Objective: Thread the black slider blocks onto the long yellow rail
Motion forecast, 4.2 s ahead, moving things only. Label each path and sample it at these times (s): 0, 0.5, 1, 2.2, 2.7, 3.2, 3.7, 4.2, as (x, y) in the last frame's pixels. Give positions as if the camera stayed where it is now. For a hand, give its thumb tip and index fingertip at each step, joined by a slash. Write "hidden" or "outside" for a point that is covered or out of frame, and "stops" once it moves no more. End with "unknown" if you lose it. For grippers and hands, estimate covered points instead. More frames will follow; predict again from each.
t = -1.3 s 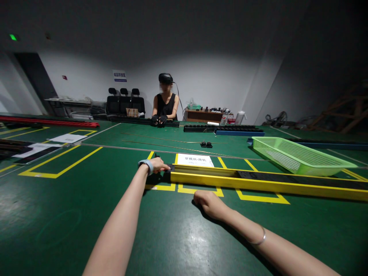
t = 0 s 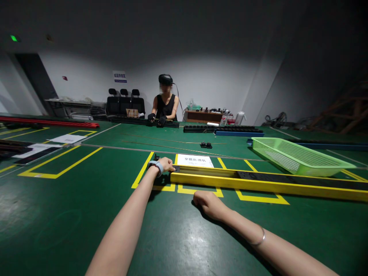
black slider block: (176, 169) (179, 169) (183, 170) (192, 170) (198, 170) (204, 171) (209, 172) (213, 172)
left hand: (177, 171)/(170, 169) (177, 171)/(172, 170) (182, 172)/(177, 170) (190, 172)/(187, 171) (194, 173)/(192, 172) (201, 174)/(199, 173) (211, 174)/(205, 173) (210, 174)/(209, 174)

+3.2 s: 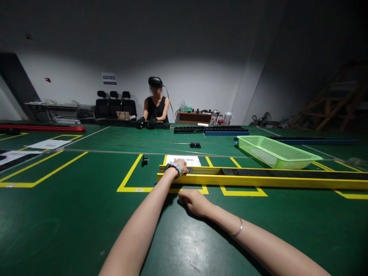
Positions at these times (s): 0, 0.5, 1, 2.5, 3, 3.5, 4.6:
black slider block: (190, 170) (195, 170) (199, 170) (215, 171) (218, 171) stops
left hand: (187, 173)/(185, 172) (196, 173)/(191, 172) (196, 173)/(195, 173) (211, 173)/(211, 172) (215, 173)/(216, 172) (218, 172)/(218, 172) (220, 172)/(216, 173)
right hand: (189, 202)/(182, 204) (189, 202)/(182, 204) (188, 203)/(181, 204) (185, 198)/(180, 190) unknown

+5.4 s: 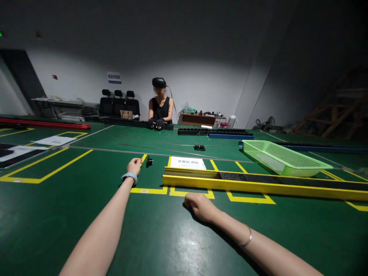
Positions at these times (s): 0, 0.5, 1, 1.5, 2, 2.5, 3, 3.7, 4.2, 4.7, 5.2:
black slider block: (149, 161) (148, 162) (152, 164) (154, 166) (154, 167) (151, 166) (155, 165) (151, 161) (152, 159) (153, 155) (106, 112)
left hand: (141, 161)/(142, 161) (150, 165)/(148, 159) (152, 167)/(152, 164) (150, 166)/(154, 163) (149, 166)/(155, 164) (156, 163)/(154, 167) (158, 168)/(159, 162) (152, 168)/(157, 161) (153, 166)/(157, 157) (154, 163)/(158, 153) (122, 124)/(101, 107)

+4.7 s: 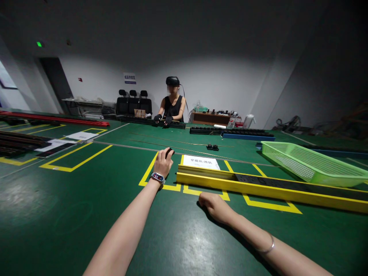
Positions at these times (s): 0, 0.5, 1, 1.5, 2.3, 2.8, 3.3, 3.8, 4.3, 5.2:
black slider block: (169, 153) (136, 110) (166, 132) (166, 158) (174, 169) stops
left hand: (169, 160)/(173, 151) (146, 121)/(130, 105) (171, 138)/(168, 125) (173, 159)/(172, 154) (178, 168)/(176, 169) (177, 168)/(177, 168) stops

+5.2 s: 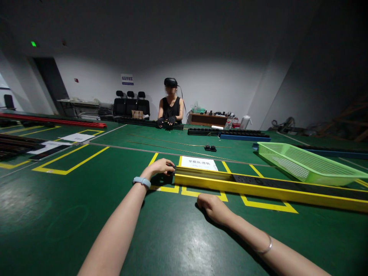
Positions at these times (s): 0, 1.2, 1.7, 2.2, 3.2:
left hand: (175, 171)/(176, 168) (183, 172)/(174, 175) (185, 171)/(178, 173) (191, 171)/(183, 172) (207, 174)/(198, 173)

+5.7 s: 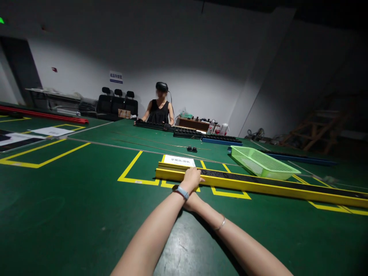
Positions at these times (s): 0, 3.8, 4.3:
long yellow rail: (247, 183) (189, 181) (191, 180)
left hand: (205, 180)/(199, 176) (99, 151)/(105, 158) (104, 152)/(113, 154)

